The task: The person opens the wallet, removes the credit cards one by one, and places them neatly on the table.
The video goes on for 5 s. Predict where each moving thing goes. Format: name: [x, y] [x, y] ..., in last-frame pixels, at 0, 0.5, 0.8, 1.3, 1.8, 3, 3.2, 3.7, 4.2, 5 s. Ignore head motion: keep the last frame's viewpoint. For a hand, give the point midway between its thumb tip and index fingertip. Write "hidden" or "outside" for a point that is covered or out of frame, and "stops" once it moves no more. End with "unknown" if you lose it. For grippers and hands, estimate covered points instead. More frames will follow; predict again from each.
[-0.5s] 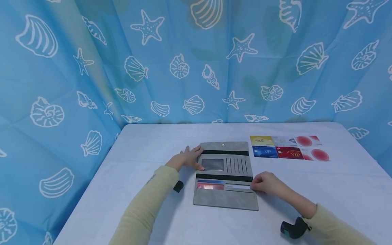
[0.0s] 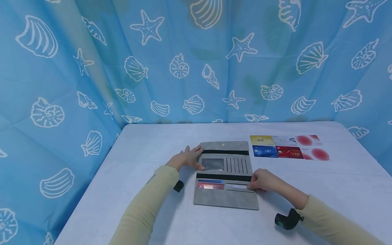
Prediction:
silver-white card: [239, 186] [239, 186] [239, 182] [240, 180] [240, 180] [268, 162] stops
right hand: [250, 185] [250, 184] [250, 178] [249, 173] [250, 177] [275, 157] [277, 159] [279, 161] [277, 163] [276, 163]

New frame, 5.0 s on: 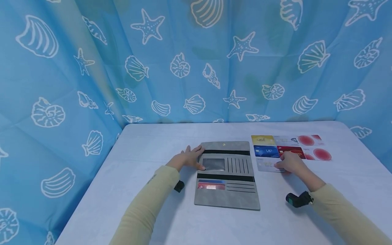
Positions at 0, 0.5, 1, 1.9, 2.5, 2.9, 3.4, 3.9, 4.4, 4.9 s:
right hand: [278, 163] [277, 164] [278, 164] [259, 163] [236, 173] [228, 177] [224, 182] stops

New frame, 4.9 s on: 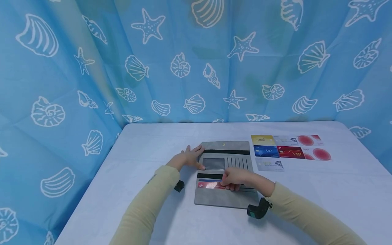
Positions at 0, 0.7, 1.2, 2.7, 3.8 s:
red VIP card: [211, 185] [212, 184] [212, 181] [224, 167] [274, 153]
right hand: [224, 182] [224, 179] [224, 176] [236, 161] [283, 146]

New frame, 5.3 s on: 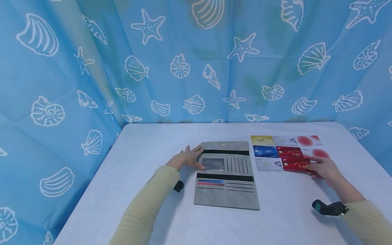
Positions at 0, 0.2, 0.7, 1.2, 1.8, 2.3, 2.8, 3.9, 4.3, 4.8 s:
right hand: [307, 159] [306, 161] [302, 162] [300, 162] [301, 162] [291, 157] [276, 155] [241, 167] [231, 176] [224, 183]

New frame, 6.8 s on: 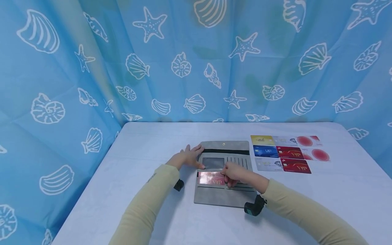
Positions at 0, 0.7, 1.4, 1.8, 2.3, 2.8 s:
red VIP card: [212, 178] [212, 177] [249, 156] [286, 147] [310, 149] [324, 154]
right hand: [223, 172] [223, 170] [259, 151] [296, 140] [321, 142] [335, 146]

